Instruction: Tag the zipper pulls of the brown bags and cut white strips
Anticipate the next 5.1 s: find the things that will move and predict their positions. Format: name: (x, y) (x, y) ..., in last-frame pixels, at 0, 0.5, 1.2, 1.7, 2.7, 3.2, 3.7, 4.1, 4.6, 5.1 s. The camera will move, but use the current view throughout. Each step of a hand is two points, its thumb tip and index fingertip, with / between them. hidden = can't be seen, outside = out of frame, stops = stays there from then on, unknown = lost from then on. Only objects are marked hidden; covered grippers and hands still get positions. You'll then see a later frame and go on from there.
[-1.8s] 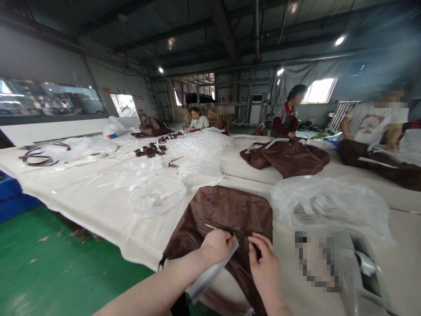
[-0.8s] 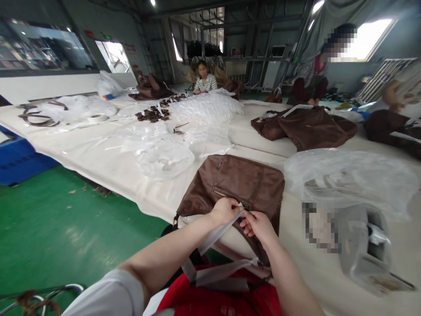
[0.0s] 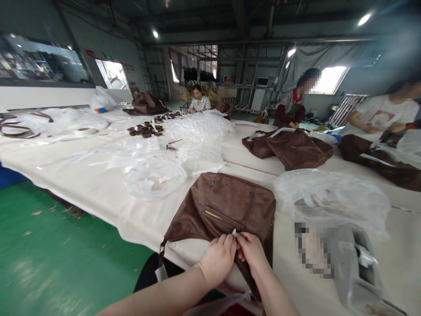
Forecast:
white paper zipper tag: (234, 233) (234, 235) (232, 235) (232, 233) (233, 235) (233, 237) (233, 237) (234, 244) (233, 239) (235, 245)
left hand: (233, 249)/(236, 242) (227, 234)/(229, 239) (229, 239)/(230, 246) (230, 237)/(229, 244) (230, 239)/(230, 249) (230, 243)/(231, 251) (233, 237)/(228, 249) (235, 247)/(230, 259) (231, 243)/(232, 254) (228, 258)/(231, 252)
right hand: (234, 231)/(236, 242) (235, 233)/(235, 245) (261, 243)/(256, 239) (390, 292)/(375, 290) unknown

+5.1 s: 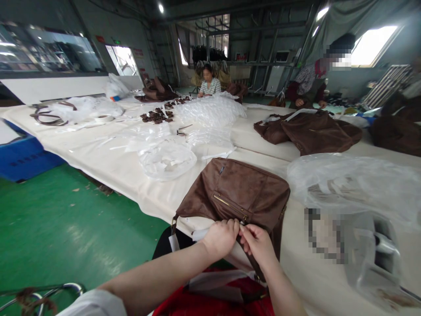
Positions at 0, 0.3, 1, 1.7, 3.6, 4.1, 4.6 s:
brown bag with gold front zipper: (238, 197) (238, 197) (238, 197) (240, 201) hidden (86, 235) (80, 283)
left hand: (234, 235)/(238, 229) (234, 228)/(236, 229) (240, 234)/(235, 236) (205, 189)/(209, 204) unknown

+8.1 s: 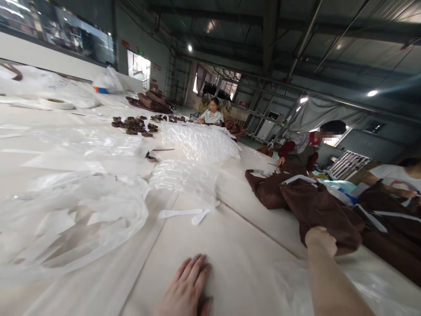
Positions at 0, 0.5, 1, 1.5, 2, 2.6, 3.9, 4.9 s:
brown bag with gold zipper pull: hidden (369, 194) outside outside outside outside outside outside
left hand: (203, 302)/(214, 270) (210, 296)/(211, 271) (37, 307)/(98, 301) outside outside unknown

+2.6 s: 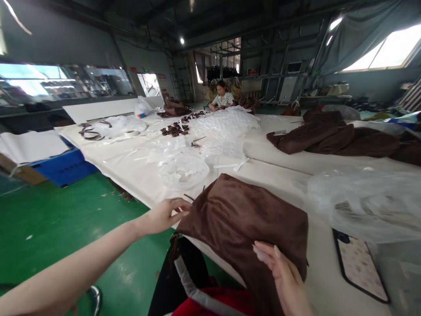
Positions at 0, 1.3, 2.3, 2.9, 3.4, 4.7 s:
white paper zipper tag: (261, 254) (244, 251) (246, 258) (249, 252) (250, 248) (250, 247)
left hand: (190, 215)/(194, 210) (251, 246)/(246, 248) (253, 258)/(249, 255) (254, 249)/(251, 251) (255, 250)/(254, 250) (250, 244)/(254, 252)
right hand: (275, 252)/(260, 246) (266, 253)/(265, 256) (256, 251)/(254, 257) (257, 254)/(256, 263) (257, 255)/(257, 265) (255, 247)/(251, 255)

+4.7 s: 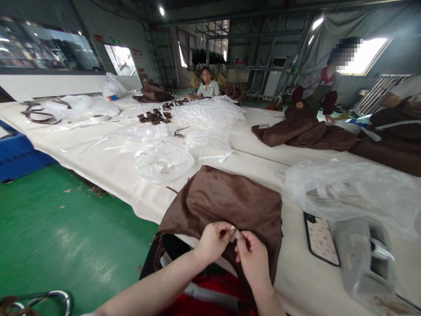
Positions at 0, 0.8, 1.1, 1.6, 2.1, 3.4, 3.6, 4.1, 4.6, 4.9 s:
left hand: (234, 232)/(237, 238) (233, 234)/(238, 240) (230, 230)/(236, 236) (230, 231)/(236, 236) (233, 235)/(235, 233) (236, 235)/(233, 236) (236, 236)/(233, 237) (235, 233)/(233, 237) (232, 233)/(234, 236) (229, 233)/(233, 224)
right hand: (239, 234)/(235, 241) (241, 232)/(233, 239) (243, 235)/(236, 235) (235, 230)/(231, 244) (236, 230)/(234, 244) (414, 296)/(400, 293) (408, 295)/(402, 296) (403, 315)/(391, 312) (313, 272)/(312, 270) (237, 234)/(236, 243)

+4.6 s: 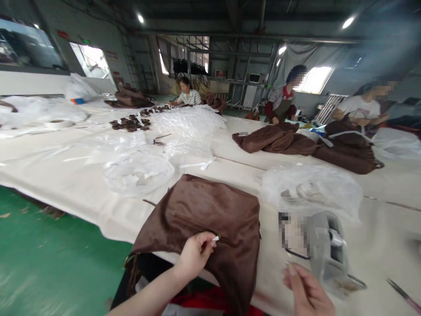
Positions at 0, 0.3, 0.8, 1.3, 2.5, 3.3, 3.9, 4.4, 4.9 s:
white paper zipper tag: (216, 239) (214, 240) (215, 241) (217, 244) (217, 242) (214, 240) (225, 240) stops
left hand: (213, 242)/(216, 245) (210, 243)/(214, 233) (212, 244)/(217, 244) (213, 250)/(220, 250) (211, 253)/(220, 244) (218, 230)/(217, 226) (222, 233)/(222, 232) stops
right hand: (287, 268)/(287, 267) (217, 243)/(217, 252) (216, 247)/(215, 250) (216, 245)/(214, 252) (219, 248)/(218, 255) (217, 246)/(213, 245) (228, 242)/(226, 246) (229, 243)/(227, 246) (229, 242)/(229, 249)

